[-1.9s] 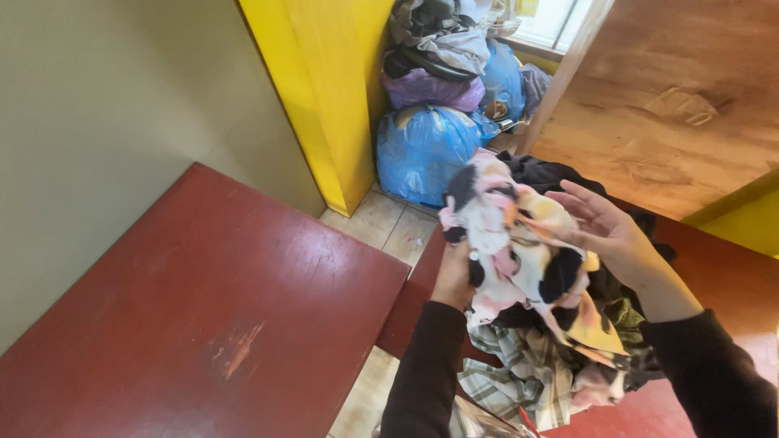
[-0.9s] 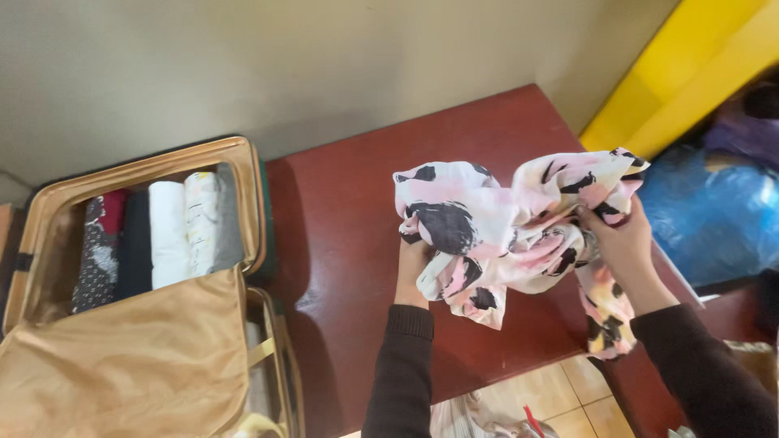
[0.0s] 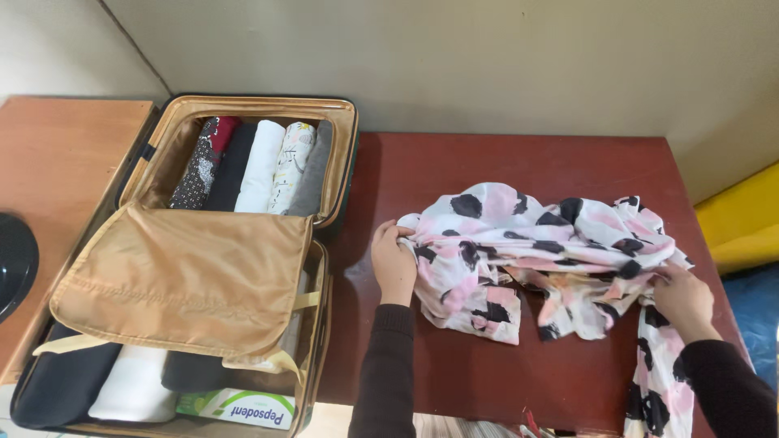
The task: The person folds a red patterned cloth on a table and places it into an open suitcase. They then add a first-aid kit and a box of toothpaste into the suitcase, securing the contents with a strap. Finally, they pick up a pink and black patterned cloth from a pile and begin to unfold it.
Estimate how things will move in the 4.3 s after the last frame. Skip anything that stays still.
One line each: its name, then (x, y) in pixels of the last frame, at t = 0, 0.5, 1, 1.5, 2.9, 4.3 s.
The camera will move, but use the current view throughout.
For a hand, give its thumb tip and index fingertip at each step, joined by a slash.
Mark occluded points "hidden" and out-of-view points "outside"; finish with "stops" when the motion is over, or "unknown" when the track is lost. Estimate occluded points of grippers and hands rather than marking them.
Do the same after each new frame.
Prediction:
pink and black patterned shirt: (542, 258) (549, 251) (542, 251) (527, 252) (545, 263) (546, 288)
left hand: (400, 245)/(407, 237) (482, 283)/(478, 263) (396, 213)/(394, 205) (469, 283)/(463, 261) (451, 205)/(455, 219) (472, 266)/(460, 264)
right hand: (643, 279)/(643, 272) (595, 289)/(596, 261) (674, 234)/(682, 231) (576, 292)/(566, 265) (630, 234)/(633, 212) (581, 237)/(581, 228)

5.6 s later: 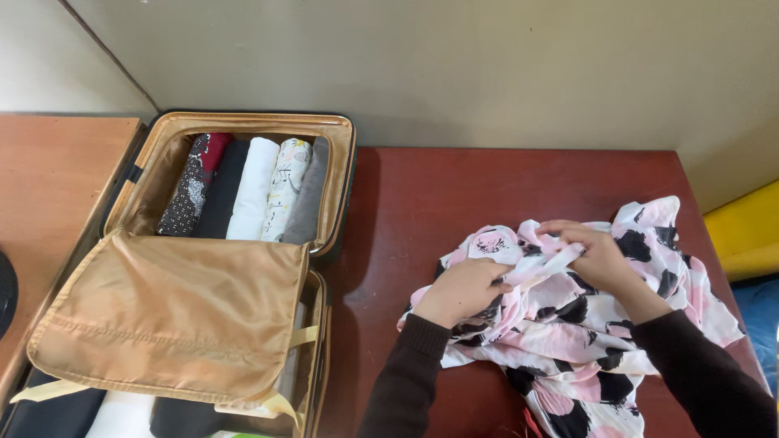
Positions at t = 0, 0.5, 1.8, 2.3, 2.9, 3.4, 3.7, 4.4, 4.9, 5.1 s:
pink and black patterned shirt: (566, 310) (566, 305) (560, 292) (566, 301) (575, 294) (565, 271) (568, 273) (565, 275) (565, 279) (565, 283)
left hand: (510, 289)/(517, 268) (481, 237)/(493, 220) (442, 223)/(447, 214) (434, 233)/(440, 225) (436, 212)/(433, 205) (448, 274)/(441, 251) (439, 293)/(438, 265) (440, 361)/(430, 335) (427, 302)/(425, 303) (430, 271)/(426, 275)
right hand: (556, 260)/(564, 254) (589, 243)/(579, 224) (690, 208)/(704, 189) (718, 225)/(720, 214) (640, 250)/(644, 232) (670, 259)/(688, 244) (641, 291)/(661, 263) (684, 350)/(672, 333) (733, 307)/(729, 304) (723, 281)/(721, 271)

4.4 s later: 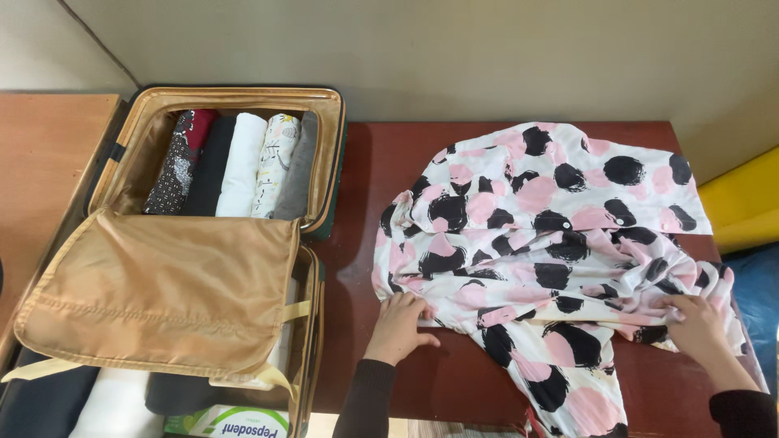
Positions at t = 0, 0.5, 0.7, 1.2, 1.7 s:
pink and black patterned shirt: (554, 249) (553, 252) (553, 256) (540, 249) (536, 244)
left hand: (433, 336)/(422, 312) (419, 280)/(416, 281) (421, 249)/(418, 254) (428, 264)/(418, 256) (425, 272)/(415, 261)
right hand: (667, 317)/(656, 301) (713, 274)/(710, 271) (704, 249)/(702, 239) (470, 259)/(470, 247) (461, 266)/(463, 259)

